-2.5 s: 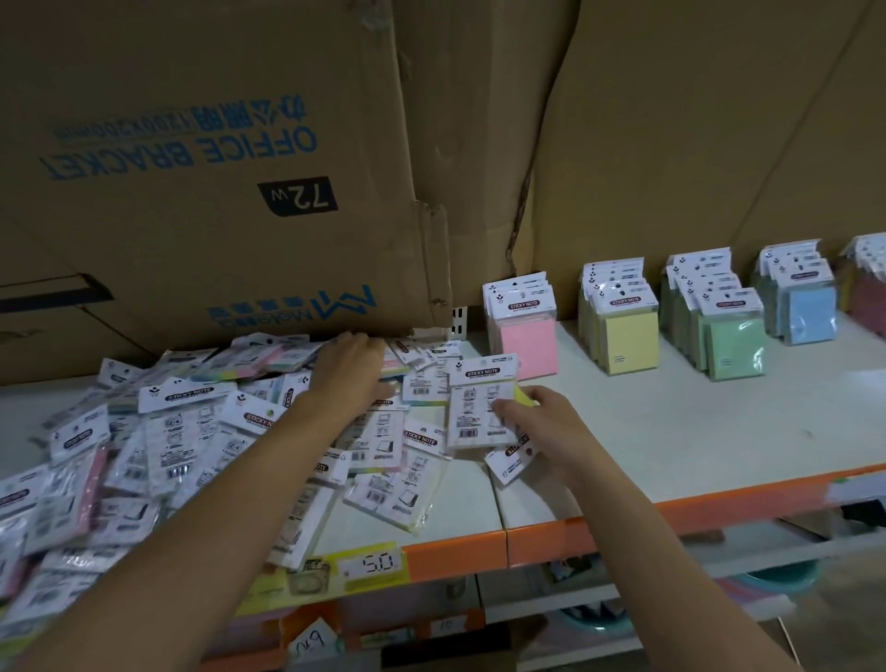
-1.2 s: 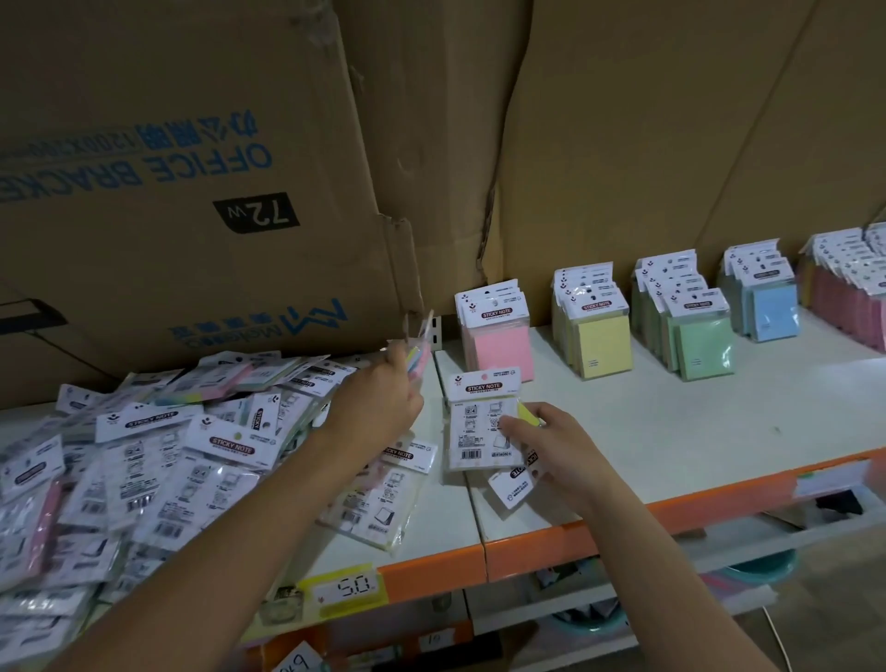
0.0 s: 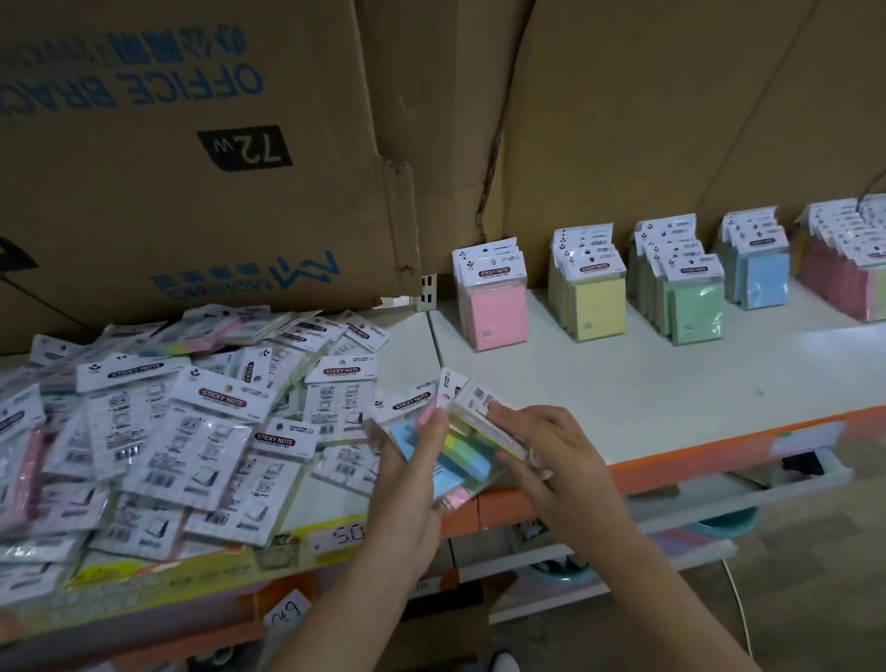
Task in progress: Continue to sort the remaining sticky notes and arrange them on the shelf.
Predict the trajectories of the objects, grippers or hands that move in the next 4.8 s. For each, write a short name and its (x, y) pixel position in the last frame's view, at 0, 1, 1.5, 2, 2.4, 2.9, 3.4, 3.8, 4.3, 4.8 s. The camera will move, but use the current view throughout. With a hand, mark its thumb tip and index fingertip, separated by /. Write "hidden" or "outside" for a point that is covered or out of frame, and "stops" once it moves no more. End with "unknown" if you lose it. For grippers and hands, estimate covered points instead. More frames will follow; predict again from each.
yellow sticky note pack: (487, 427) (549, 432) (584, 426) (612, 434) (647, 323) (608, 311) stops
pink sticky note pack: hidden (491, 423) (558, 477) (601, 502) (617, 460) (676, 450) (717, 442) (617, 397) (499, 315) (488, 316)
rainbow striped sticky note pack: (460, 446) hidden hidden hidden hidden hidden (766, 474) (642, 458) (536, 470) (561, 461)
blue sticky note pack: (419, 446) (496, 460) (521, 468) (541, 476) (579, 470) (691, 481) (763, 486) (627, 495) (499, 505) (517, 491)
left hand: (446, 415)/(437, 399) (510, 427)/(486, 413) (549, 453)/(528, 445) (597, 484)/(555, 438) (624, 471)/(570, 431) (703, 465)/(634, 432) (738, 451)/(680, 427) (628, 481)/(587, 450) (519, 490)/(481, 456) (546, 485)/(512, 447)
right hand: (500, 450)/(491, 408) (559, 400)/(560, 407) (562, 401)/(546, 356) (633, 445)/(635, 460) (667, 331)/(672, 341) (638, 325)/(638, 314) (736, 423)/(716, 404) (649, 388)/(657, 390) (514, 321)/(531, 316) (580, 354)/(578, 368)

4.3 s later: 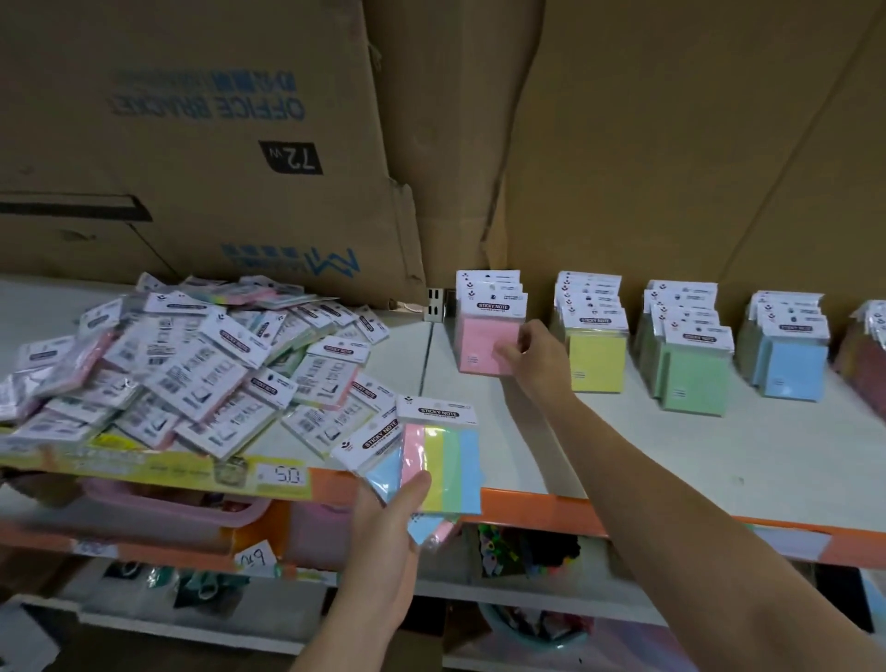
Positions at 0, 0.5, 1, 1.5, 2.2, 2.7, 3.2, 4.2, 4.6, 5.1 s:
rainbow striped sticky note pack: (440, 460) (470, 462) (749, 526) outside outside outside outside hidden hidden hidden
blue sticky note pack: (389, 472) (417, 473) (660, 516) outside outside outside (801, 374) (784, 370) stops
rainbow striped sticky note pack: hidden hidden (719, 591) outside outside outside (846, 474) outside outside outside
left hand: (426, 477)/(404, 438) (456, 483)/(439, 442) (691, 502)/(686, 491) outside outside outside/(872, 435) (802, 469)/(808, 443) outside outside outside
right hand: (497, 344)/(515, 344) (538, 383)/(535, 396) (753, 533)/(756, 544) outside outside outside (826, 375)/(833, 371) outside outside outside

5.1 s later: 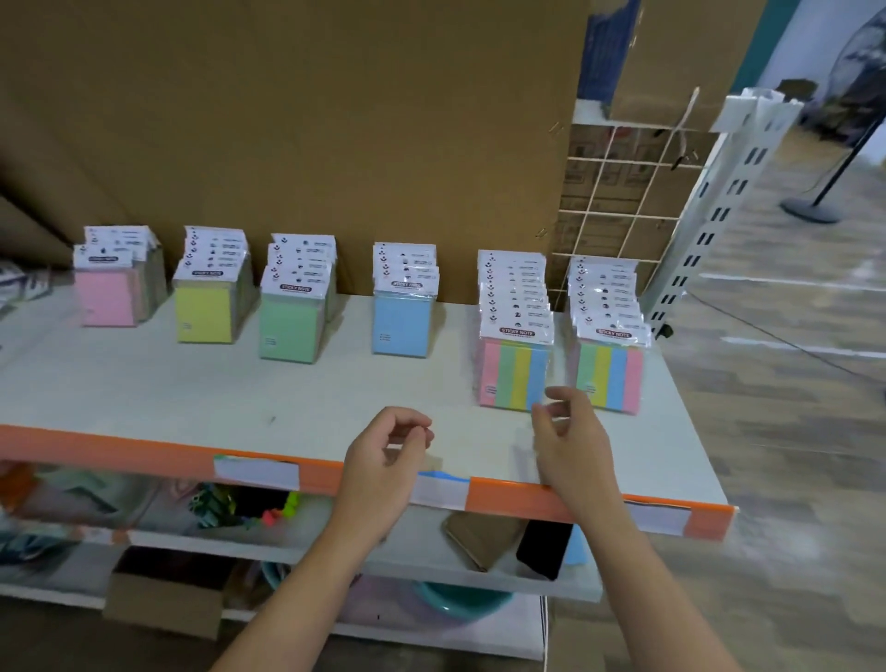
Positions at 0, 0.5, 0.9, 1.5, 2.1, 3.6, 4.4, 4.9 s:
left hand: (413, 433)/(430, 430) outside outside outside outside outside outside outside
right hand: (536, 404)/(541, 391) (228, 491)/(216, 513) outside outside outside outside outside outside

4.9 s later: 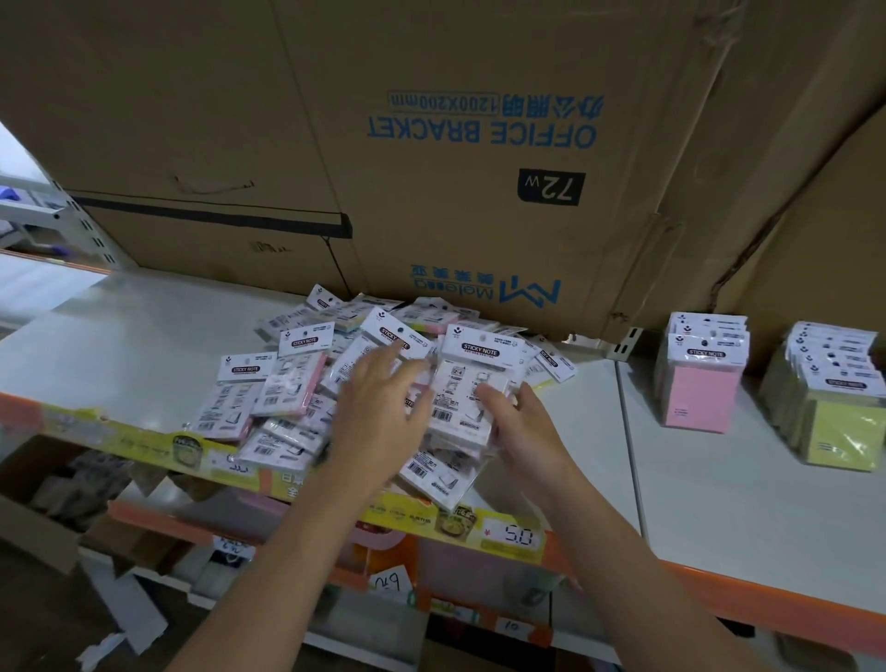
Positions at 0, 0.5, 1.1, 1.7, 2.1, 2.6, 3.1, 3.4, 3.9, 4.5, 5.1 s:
rainbow striped sticky note pack: hidden hidden (536, 451) (692, 601) outside outside outside outside outside outside hidden
rainbow striped sticky note pack: hidden hidden (515, 446) (649, 589) outside outside outside outside outside outside outside
rainbow striped sticky note pack: hidden hidden (501, 443) (632, 559) outside outside outside outside outside outside outside
blue sticky note pack: hidden hidden (488, 442) (612, 556) outside outside outside outside outside outside outside
green sticky note pack: hidden hidden (480, 442) (590, 545) outside outside outside outside outside outside outside
left hand: (432, 386)/(422, 355) (410, 375)/(362, 327) (543, 478)/(497, 387) (659, 598)/(675, 573) outside outside outside outside outside outside outside
right hand: (474, 383)/(479, 382) (498, 400)/(498, 396) (551, 436)/(520, 418) (712, 600)/(692, 599) outside outside outside outside outside outside outside

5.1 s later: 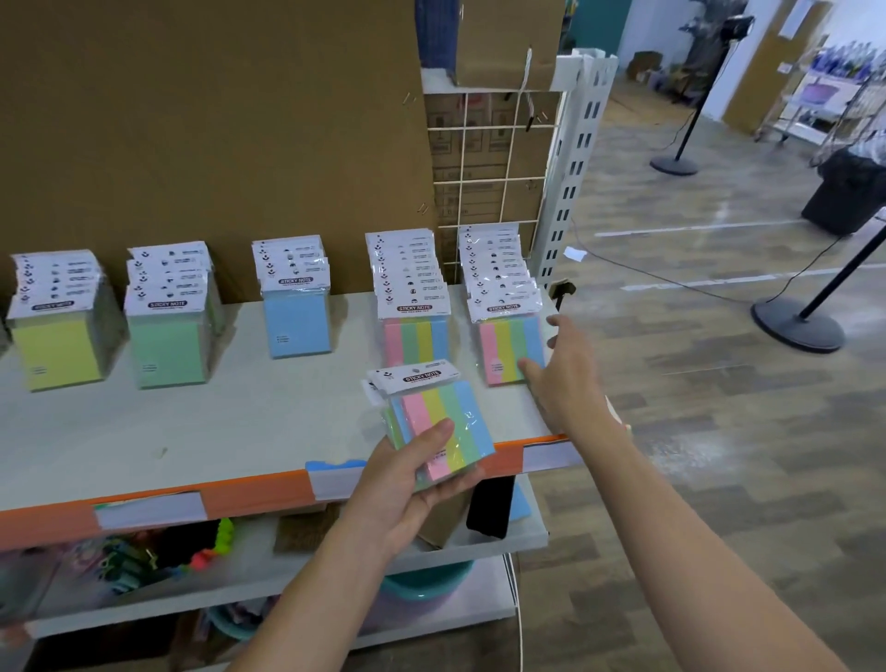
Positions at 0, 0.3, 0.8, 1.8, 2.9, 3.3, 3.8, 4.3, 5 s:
rainbow striped sticky note pack: (440, 423) (434, 417) (454, 408) (508, 339) (476, 340) (476, 340) (476, 340) hidden hidden
blue sticky note pack: (403, 427) (395, 419) (401, 415) (432, 424) (297, 323) stops
green sticky note pack: (392, 430) (385, 424) (386, 426) (379, 435) (154, 427) (110, 405) (163, 350) (158, 345) (158, 345)
left hand: (456, 429)/(451, 408) (436, 435)/(452, 414) (441, 429)/(446, 403) (438, 453)/(432, 415) (162, 423)/(161, 395) (118, 411)/(84, 367) (52, 450)/(59, 450) outside outside
right hand: (516, 361)/(545, 324) (490, 368)/(518, 337) (471, 400)/(470, 405) (501, 370)/(516, 360) (305, 338)/(336, 319) (150, 422)/(145, 405) (179, 357)/(199, 335) (126, 422)/(116, 434) outside

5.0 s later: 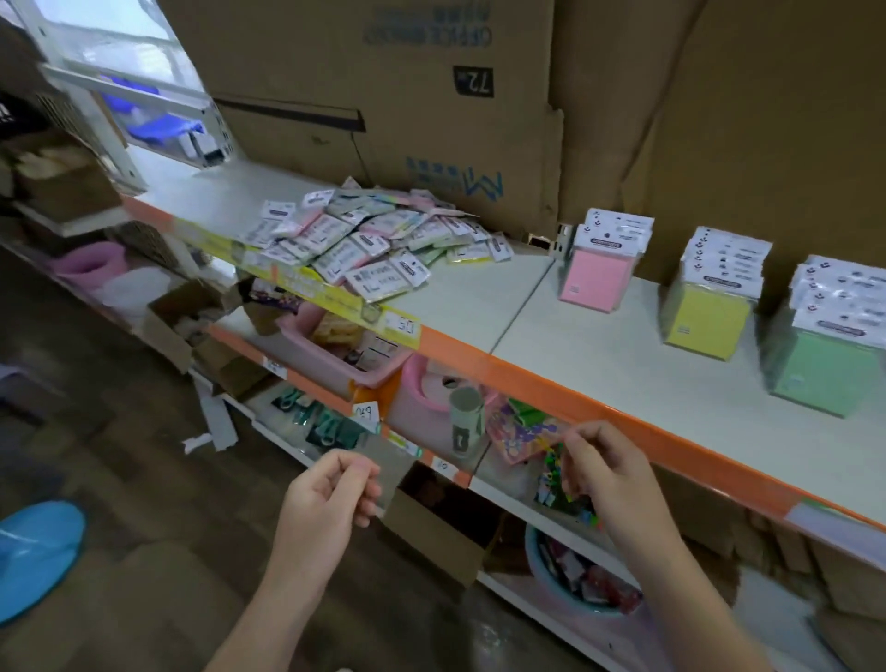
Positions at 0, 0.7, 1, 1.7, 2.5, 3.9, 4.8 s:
bunch of sticky note packs: (388, 277) (388, 277) (392, 273) (453, 225) (468, 237) (468, 256) (479, 267)
left hand: (363, 463)/(382, 473) (339, 291)/(344, 296) (365, 285)/(369, 280) (409, 207)/(412, 187) (441, 204)/(439, 203) (407, 239)/(409, 197) (418, 209)/(428, 199)
right hand: (566, 433)/(557, 452) (399, 276)/(399, 282) (396, 271)/(412, 276) (460, 224)/(451, 231) (474, 235)/(466, 244) (460, 253)/(458, 261) (475, 264)/(486, 265)

